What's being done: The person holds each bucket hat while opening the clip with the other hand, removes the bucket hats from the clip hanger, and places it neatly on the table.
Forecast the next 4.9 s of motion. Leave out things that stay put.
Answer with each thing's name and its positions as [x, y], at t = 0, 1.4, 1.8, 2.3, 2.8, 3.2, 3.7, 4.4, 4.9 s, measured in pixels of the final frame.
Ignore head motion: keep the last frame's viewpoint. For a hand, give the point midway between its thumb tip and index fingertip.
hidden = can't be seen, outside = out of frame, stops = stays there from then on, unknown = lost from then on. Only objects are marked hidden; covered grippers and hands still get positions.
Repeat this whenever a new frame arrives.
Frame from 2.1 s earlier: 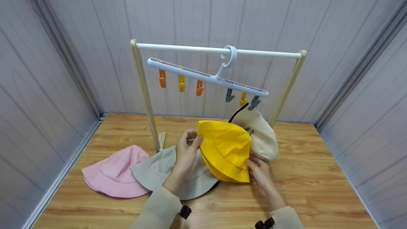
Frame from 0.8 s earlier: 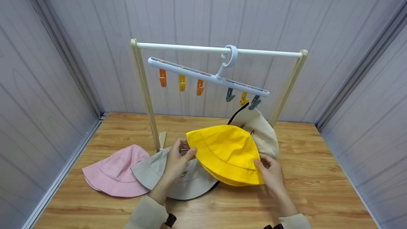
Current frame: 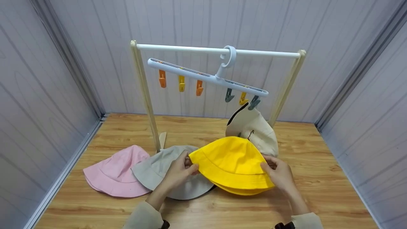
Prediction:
yellow bucket hat: [234, 165] [240, 173] [239, 174] [239, 175] [238, 174] [237, 175] [238, 176] stops
left hand: [196, 161] [204, 176] [202, 178] [201, 178] [201, 178] [200, 178] [199, 177] [199, 174] [200, 156]
right hand: [259, 158] [261, 161] [259, 163] [259, 163] [258, 163] [258, 163] [260, 164] [274, 151] [276, 139]

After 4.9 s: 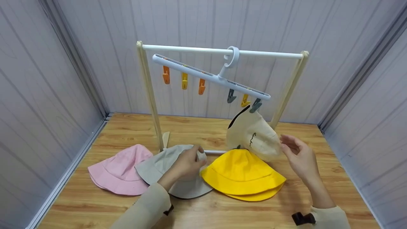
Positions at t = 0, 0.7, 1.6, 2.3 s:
left hand: [203, 155] [223, 125] [235, 115] [239, 113]
right hand: [279, 139] [271, 115] [266, 104] [261, 104]

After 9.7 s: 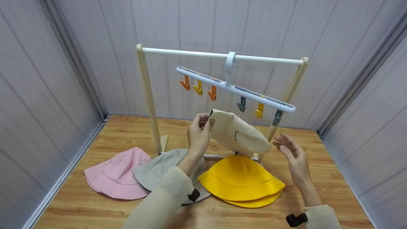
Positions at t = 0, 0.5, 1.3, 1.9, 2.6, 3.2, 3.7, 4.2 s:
cream bucket hat with black script: [237, 133] [235, 134] [236, 139] [248, 153] [278, 167] [300, 178] [306, 180] [301, 179]
left hand: [210, 117] [205, 118] [202, 126] [211, 144] [237, 166] [261, 178] [271, 183] [268, 186]
right hand: [278, 138] [258, 149] [266, 147] [280, 149] [303, 154] [321, 160] [324, 159] [316, 157]

